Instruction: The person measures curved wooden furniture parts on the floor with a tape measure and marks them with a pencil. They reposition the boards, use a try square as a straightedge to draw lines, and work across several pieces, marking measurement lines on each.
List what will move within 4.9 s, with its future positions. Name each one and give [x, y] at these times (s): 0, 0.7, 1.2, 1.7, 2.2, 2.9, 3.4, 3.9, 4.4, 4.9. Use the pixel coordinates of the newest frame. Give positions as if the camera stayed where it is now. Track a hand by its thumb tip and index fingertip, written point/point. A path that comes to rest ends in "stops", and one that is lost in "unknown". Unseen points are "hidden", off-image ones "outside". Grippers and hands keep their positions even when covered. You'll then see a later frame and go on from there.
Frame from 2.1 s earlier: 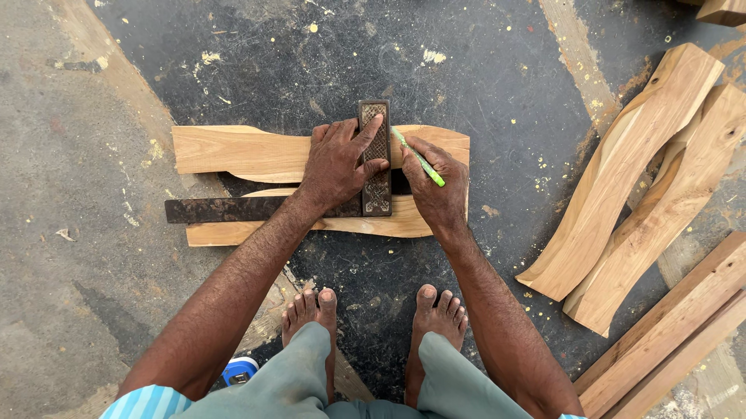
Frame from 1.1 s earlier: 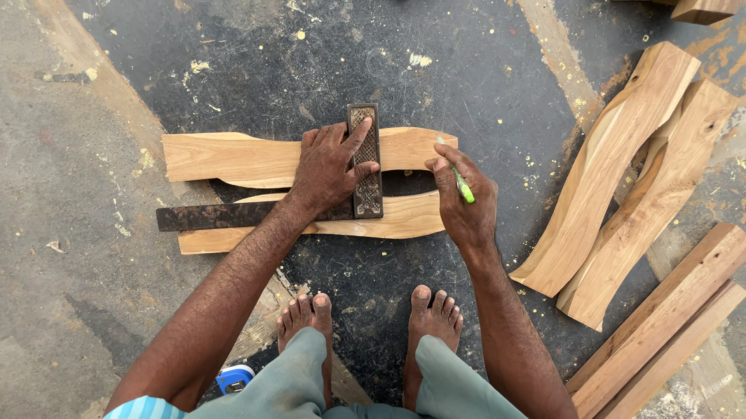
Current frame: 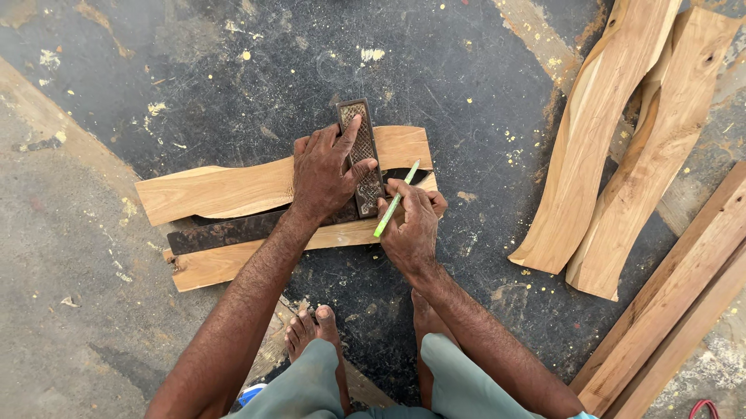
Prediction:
metal try square: [366, 189] [370, 189] [370, 189] [371, 189] [373, 190] [221, 354] [229, 361] stops
green pen: [396, 199] [399, 195] [400, 197] [429, 172] [407, 134] [420, 131] [421, 140] [439, 145] [431, 146] [436, 140]
curved wooden leg with small knots: [280, 182] [280, 182] [280, 182] [280, 182] [280, 182] [296, 173] [286, 177] [289, 144] [296, 152] [290, 164]
left hand: [376, 165]/[357, 118] [377, 165]/[357, 118] [376, 165]/[357, 118] [379, 167]/[357, 118] [379, 166]/[359, 119] [184, 295]/[183, 285] [179, 285]/[149, 283] [147, 165]/[135, 163] [173, 189]/[160, 173] [179, 202]/[167, 193]
right hand: [379, 203]/[391, 183] [384, 203]/[394, 182] [383, 200]/[393, 186] [418, 169]/[417, 153] [404, 144]/[404, 150] [410, 172]/[426, 110] [417, 168]/[423, 116] [434, 144]/[439, 118] [423, 167]/[430, 140] [426, 158]/[420, 120]

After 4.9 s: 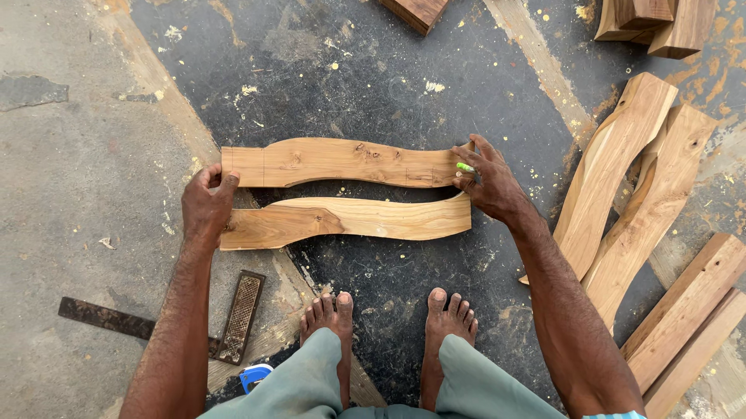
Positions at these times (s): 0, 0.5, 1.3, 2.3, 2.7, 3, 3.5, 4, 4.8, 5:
metal try square: [238, 333] [238, 333] [238, 333] [238, 333] [238, 333] [238, 333] [232, 336] [264, 305] [369, 224] [368, 222]
green pen: [465, 168] [458, 190] [443, 239] [428, 282] [442, 229] [475, 208] [453, 235] [381, 282] [404, 237] [400, 239]
curved wooden leg with small knots: [345, 159] [340, 179] [370, 143] [378, 147] [379, 72] stops
two-tone curved wooden leg: [344, 216] [343, 220] [351, 185] [360, 191] [328, 198] [321, 200] stops
left hand: [235, 176]/[224, 167] [232, 232]/[198, 245] [369, 210]/[327, 179] [369, 163]/[324, 131] [320, 175]/[309, 171] [237, 268]/[198, 262] [252, 346]/[218, 343] [283, 318]/[252, 315] [375, 238]/[369, 179] [375, 238]/[367, 176]
right hand: [454, 180]/[454, 150] [448, 233]/[456, 164] [425, 261]/[451, 235] [407, 291]/[433, 269] [441, 238]/[447, 205] [463, 211]/[467, 191] [430, 238]/[430, 232] [355, 289]/[349, 295] [379, 239]/[375, 229] [379, 239]/[377, 226]

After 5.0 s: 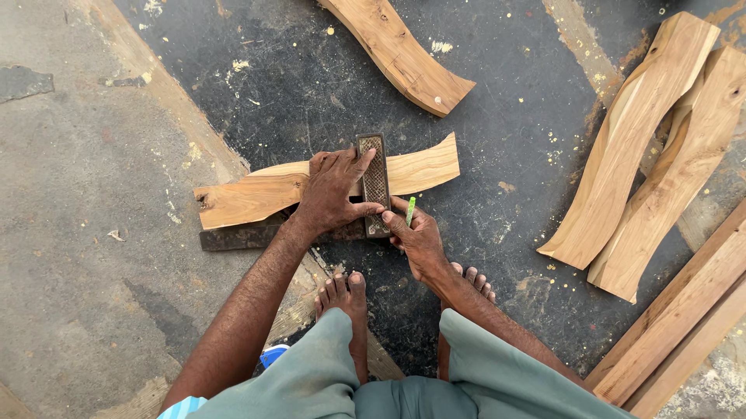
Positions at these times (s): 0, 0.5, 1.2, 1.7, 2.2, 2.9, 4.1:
metal try square: [375, 198] [376, 200] [376, 200] [378, 195] [381, 198] [381, 196] [406, 194]
green pen: [409, 213] [409, 211] [409, 212] [417, 208] [466, 197] [431, 196] [435, 211]
left hand: [383, 214]/[372, 150] [381, 215]/[371, 151] [380, 216]/[369, 154] [387, 206]/[374, 145] [387, 206]/[376, 145] [386, 206]/[375, 146] [414, 206]/[396, 146]
right hand: [388, 215]/[385, 200] [388, 214]/[384, 202] [388, 214]/[384, 203] [393, 215]/[392, 199] [465, 189]/[447, 193] [420, 198]/[418, 186] [413, 216]/[416, 196]

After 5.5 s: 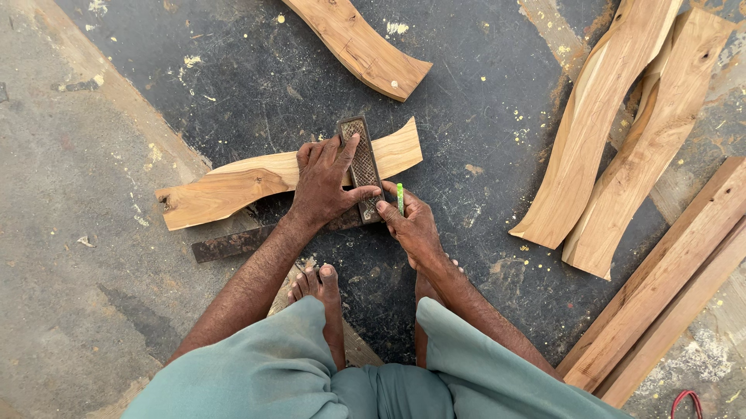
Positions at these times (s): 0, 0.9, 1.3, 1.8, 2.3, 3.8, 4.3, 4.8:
metal try square: [366, 186] [367, 185] [366, 184] [230, 247] [130, 270] stops
green pen: [400, 200] [412, 165] [445, 186] [459, 159] [453, 185] [450, 147] [449, 139] [437, 100]
blue tape measure: hidden hidden hidden hidden hidden [299, 178] [298, 171] [290, 145]
left hand: [378, 194]/[356, 136] [379, 194]/[358, 137] [382, 197]/[355, 146] [242, 278]/[223, 276] [261, 315]/[238, 306] [320, 176]/[313, 173] [318, 168]/[311, 165] [309, 145]/[305, 144]
right hand: [380, 206]/[382, 187] [400, 172]/[399, 160] [430, 184]/[432, 199] [446, 162]/[446, 156] [435, 188]/[436, 184] [423, 154]/[426, 148] [423, 148]/[427, 144] [414, 110]/[416, 109]

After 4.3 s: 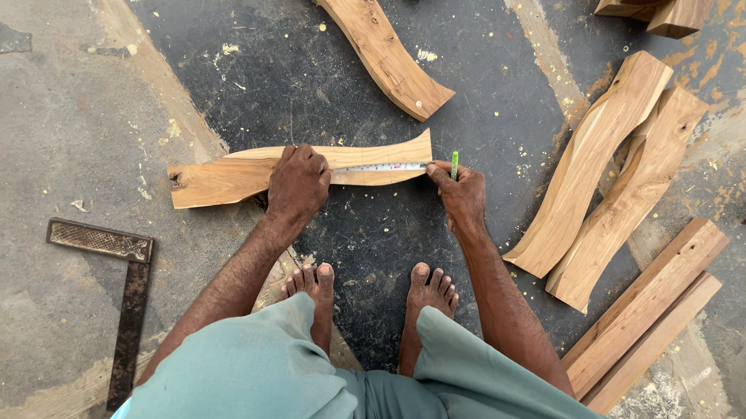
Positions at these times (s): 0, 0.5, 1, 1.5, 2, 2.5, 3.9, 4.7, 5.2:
green pen: [455, 166] [449, 130] [430, 145] [390, 209] [419, 112] [421, 208] [403, 220] [409, 217] [412, 219]
curved wooden leg with small knots: [367, 31] [367, 31] [367, 31] [367, 31] [353, 36] [330, 119] [341, 119] [342, 112] [348, 117]
two-tone curved wooden leg: [303, 165] [301, 163] [302, 161] [278, 181] [284, 167] [287, 153] [298, 153] [305, 155] [303, 156]
blue tape measure: [312, 172] [309, 146] [292, 204] [236, 288] stops
left hand: [328, 173]/[322, 170] [323, 150]/[319, 149] [310, 205]/[304, 206] [276, 209]/[282, 193] [278, 176]/[281, 172] [290, 168]/[283, 159] [334, 171]/[269, 154] [326, 128]/[273, 103] [323, 125]/[275, 105]
right hand: [430, 170]/[433, 168] [427, 135]/[427, 134] [417, 159]/[422, 127] [375, 246]/[384, 204] [405, 146]/[421, 107] [399, 243]/[414, 199] [391, 240]/[408, 198] [395, 237]/[413, 193] [398, 239]/[416, 195]

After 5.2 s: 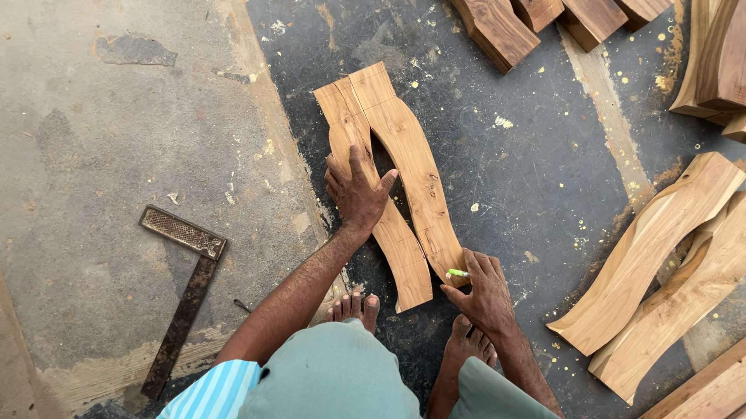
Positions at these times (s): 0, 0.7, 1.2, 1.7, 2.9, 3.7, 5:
green pen: [458, 274] [461, 274] [464, 275] [465, 276] [499, 275] [449, 257] [416, 244]
blue tape measure: [292, 306] [292, 306] [292, 306] [292, 306] [299, 318] [257, 189] [263, 124]
left hand: [392, 172]/[354, 147] [356, 88]/[349, 74] [355, 87]/[348, 74] [356, 86]/[349, 73] [321, 326]/[310, 301] [271, 185]/[265, 184] [285, 117]/[279, 117]
right hand: [441, 290]/[465, 251] [440, 295]/[465, 254] [439, 294]/[464, 254] [439, 293]/[465, 255] [470, 262]/[466, 265] [435, 269]/[448, 247] [407, 260]/[420, 228]

